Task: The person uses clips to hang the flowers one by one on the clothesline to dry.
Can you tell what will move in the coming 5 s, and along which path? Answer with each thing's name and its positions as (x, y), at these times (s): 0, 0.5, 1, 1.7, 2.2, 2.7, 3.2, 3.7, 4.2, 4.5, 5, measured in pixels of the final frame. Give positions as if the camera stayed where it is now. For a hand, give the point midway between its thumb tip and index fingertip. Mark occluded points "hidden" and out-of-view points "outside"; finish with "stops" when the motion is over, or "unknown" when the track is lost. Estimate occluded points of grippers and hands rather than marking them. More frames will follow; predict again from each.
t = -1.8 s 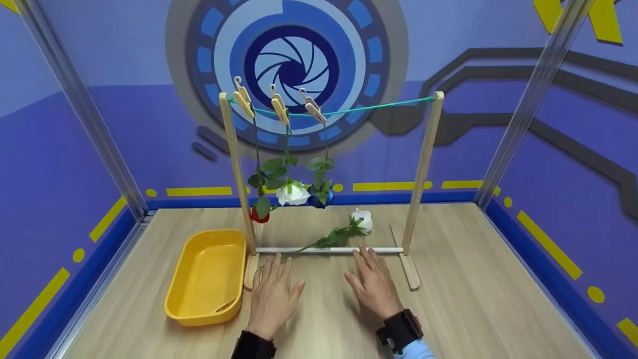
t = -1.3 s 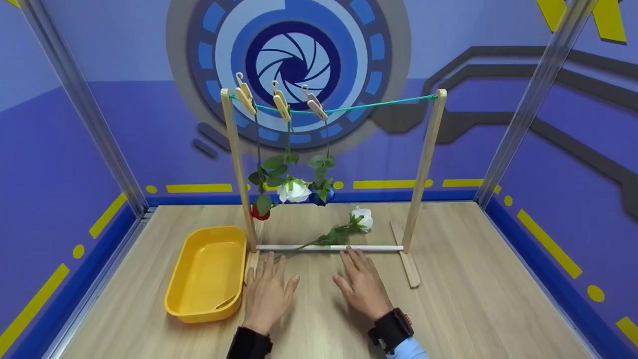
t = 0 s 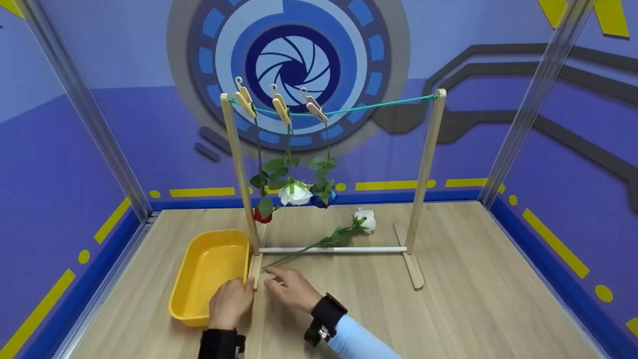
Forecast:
pale yellow clothespin: hidden hidden hidden hidden (230, 295) (233, 286) (260, 273) (292, 270) (306, 269) stops
left hand: (252, 286) (251, 294) (252, 295) (243, 312) (239, 303) (237, 281) (266, 269) (293, 267) (307, 268) (308, 275) (309, 276)
right hand: (269, 277) (264, 286) (264, 287) (266, 287) (269, 286) (272, 285) (278, 279) (295, 276) (314, 276) stops

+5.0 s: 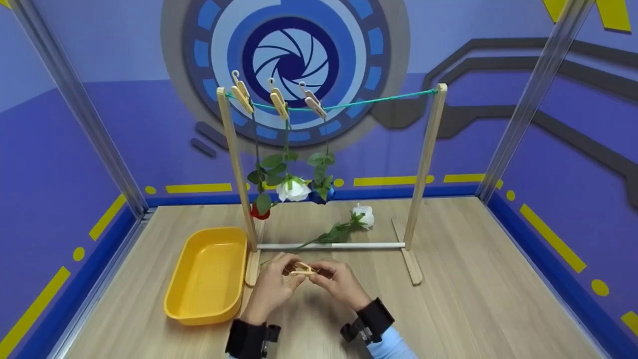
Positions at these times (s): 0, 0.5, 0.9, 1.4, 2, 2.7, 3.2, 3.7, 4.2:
white rose with green stem: (334, 234) (334, 234) (334, 234) (334, 234) (335, 233) (334, 235) (337, 233) (347, 235) (361, 248)
right hand: (310, 274) (310, 275) (313, 275) (321, 258) (323, 246) (314, 250) (326, 250) (330, 240) (333, 250)

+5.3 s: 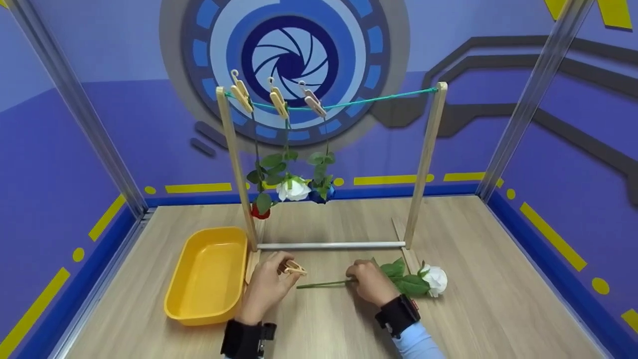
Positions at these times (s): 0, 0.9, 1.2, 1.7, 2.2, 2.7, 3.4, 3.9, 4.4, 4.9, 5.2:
white rose with green stem: (379, 279) (380, 283) (381, 278) (385, 265) (388, 249) (379, 232) (384, 206) (388, 192) (393, 185) (391, 178) (388, 175)
pale yellow clothespin: (294, 268) (294, 269) (296, 270) (299, 265) (308, 245) (313, 203) (347, 142) (367, 107) (375, 85) stops
left hand: (303, 270) (303, 270) (305, 271) (306, 265) (312, 245) (321, 203) (354, 143) (374, 110) (380, 85) stops
right hand: (356, 282) (354, 286) (352, 280) (353, 261) (364, 238) (372, 215) (381, 189) (387, 176) (391, 168) (391, 160) (390, 159)

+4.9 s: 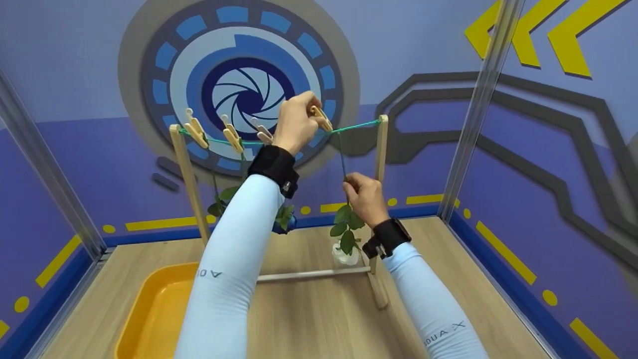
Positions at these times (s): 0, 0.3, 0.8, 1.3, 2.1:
white rose with green stem: (347, 204) (345, 202) (340, 200) (335, 201) (327, 203)
pale yellow clothespin: (322, 119) (322, 121) (325, 130) stops
left hand: (325, 117) (324, 121) (328, 130) (327, 133) (321, 131)

